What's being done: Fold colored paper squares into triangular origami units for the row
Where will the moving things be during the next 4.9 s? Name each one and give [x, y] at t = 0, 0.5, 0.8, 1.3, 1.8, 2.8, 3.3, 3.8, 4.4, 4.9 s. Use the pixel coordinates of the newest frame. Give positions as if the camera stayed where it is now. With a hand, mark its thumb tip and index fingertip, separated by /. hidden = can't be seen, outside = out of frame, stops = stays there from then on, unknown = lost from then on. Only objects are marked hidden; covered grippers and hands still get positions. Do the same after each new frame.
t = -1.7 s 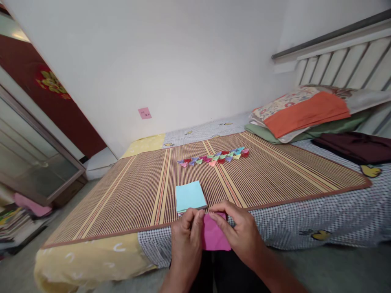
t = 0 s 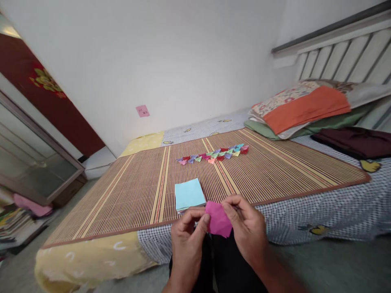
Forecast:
magenta origami paper: [218, 219] [216, 221] [214, 218] [220, 229] [222, 231] [222, 235] [223, 238] [217, 231] [216, 229] [215, 225]
left hand: [209, 214]/[211, 218] [205, 219]/[211, 217] [206, 218]/[211, 218] [209, 221]/[212, 223] [211, 223]/[217, 224] [213, 219]/[213, 227] [219, 220]/[215, 225] [207, 213]/[206, 231] [210, 211]/[209, 224] [204, 206]/[203, 218]
right hand: [224, 204]/[223, 209] [217, 210]/[214, 209] [218, 209]/[219, 212] [216, 213]/[222, 217] [218, 213]/[221, 217] [218, 210]/[216, 212] [218, 205]/[222, 218] [216, 206]/[219, 219] [216, 213]/[219, 222] [218, 211]/[221, 219]

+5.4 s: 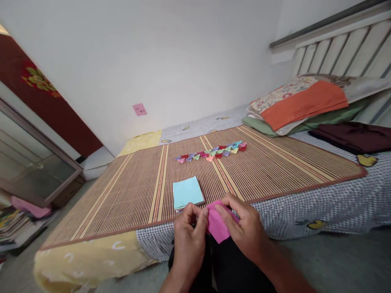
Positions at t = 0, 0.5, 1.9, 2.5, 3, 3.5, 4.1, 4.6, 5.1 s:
magenta origami paper: [218, 222] [215, 213] [211, 225] [205, 217] [205, 220] [196, 211] [201, 214] [203, 216] [198, 215]
left hand: [208, 208]/[204, 224] [203, 204]/[201, 219] [205, 203]/[195, 218] [200, 203]/[194, 220] [204, 204]/[205, 208] [198, 200]/[198, 201] [202, 202]/[201, 203] [196, 200]/[204, 206] [191, 210]/[195, 210]
right hand: [217, 204]/[220, 214] [211, 209]/[211, 212] [212, 204]/[212, 216] [204, 206]/[210, 219] [205, 203]/[205, 220] [214, 194]/[209, 209] [208, 200]/[207, 198] [208, 202]/[210, 207] [209, 215]/[206, 209]

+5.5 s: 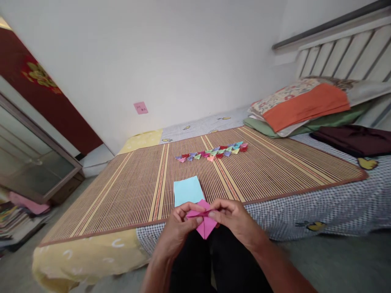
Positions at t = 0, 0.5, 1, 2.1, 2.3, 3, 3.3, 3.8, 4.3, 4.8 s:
magenta origami paper: [203, 219] [208, 220] [208, 224] [207, 228] [208, 229] [213, 230] [215, 236] [217, 232] [220, 233] [215, 226]
left hand: [205, 218]/[202, 212] [208, 212]/[204, 215] [207, 216]/[204, 223] [208, 215]/[203, 220] [207, 212]/[203, 221] [208, 212]/[203, 223] [215, 217]/[210, 229] [217, 222]/[215, 237] [221, 228]/[214, 232] [215, 218]/[216, 216]
right hand: [206, 212]/[208, 215] [209, 209]/[214, 218] [214, 214]/[218, 224] [212, 214]/[219, 228] [212, 214]/[219, 227] [224, 197]/[218, 198] [210, 210]/[212, 221] [216, 206]/[217, 216] [211, 209]/[214, 220] [212, 220]/[215, 225]

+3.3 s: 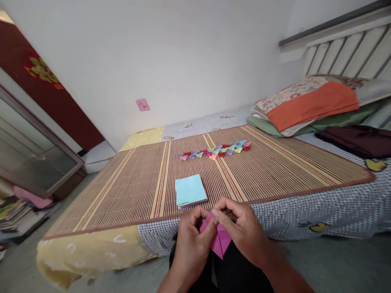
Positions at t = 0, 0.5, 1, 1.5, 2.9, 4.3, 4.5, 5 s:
magenta origami paper: [219, 234] [221, 230] [224, 232] [219, 225] [214, 202] [212, 209] [209, 211] [213, 211]
left hand: [219, 215]/[213, 227] [221, 221]/[219, 236] [225, 227]/[218, 230] [219, 217]/[220, 215] [218, 209]/[217, 212] [213, 212]/[214, 217] [213, 211]/[212, 218] [217, 215]/[218, 222]
right hand: [213, 209]/[215, 220] [220, 204]/[221, 215] [215, 208]/[217, 218] [215, 219]/[219, 224] [217, 204]/[220, 211] [217, 211]/[220, 220] [219, 211]/[222, 216] [225, 213]/[224, 217]

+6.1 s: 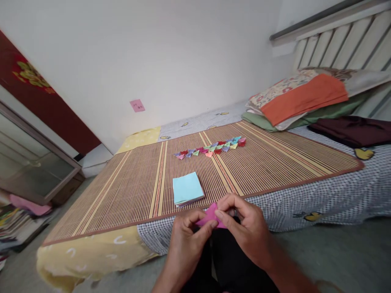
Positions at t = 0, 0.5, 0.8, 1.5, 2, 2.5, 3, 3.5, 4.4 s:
left hand: [216, 218]/[215, 228] [215, 220]/[211, 233] [213, 221]/[208, 234] [219, 219]/[207, 215] [222, 220]/[218, 225] [212, 209]/[210, 217] [212, 210]/[212, 217] [211, 208]/[210, 217] [220, 214]/[211, 226]
right hand: [218, 210]/[221, 218] [218, 210]/[222, 219] [217, 212]/[218, 220] [222, 208]/[225, 210] [220, 209]/[223, 212] [213, 218]/[217, 219] [213, 214]/[215, 221] [217, 207]/[216, 220] [215, 211]/[214, 213]

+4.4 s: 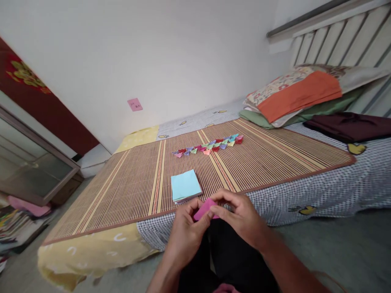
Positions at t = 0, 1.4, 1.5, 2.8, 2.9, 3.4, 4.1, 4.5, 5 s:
magenta origami paper: [205, 209] [206, 203] [206, 203] [213, 207] [212, 208] [213, 207] [212, 208] [211, 210] [210, 211]
left hand: [216, 208]/[208, 219] [202, 200]/[206, 210] [201, 200]/[206, 210] [211, 207]/[205, 205] [212, 209]/[205, 211] [210, 208]/[203, 208] [211, 211]/[212, 202] [211, 212]/[209, 207] [209, 213]/[209, 211]
right hand: [211, 205]/[210, 208] [215, 197]/[216, 202] [215, 198]/[216, 203] [216, 200]/[218, 210] [214, 202]/[218, 211] [213, 205]/[211, 204] [211, 207]/[208, 196] [211, 208]/[209, 199] [211, 209]/[208, 200]

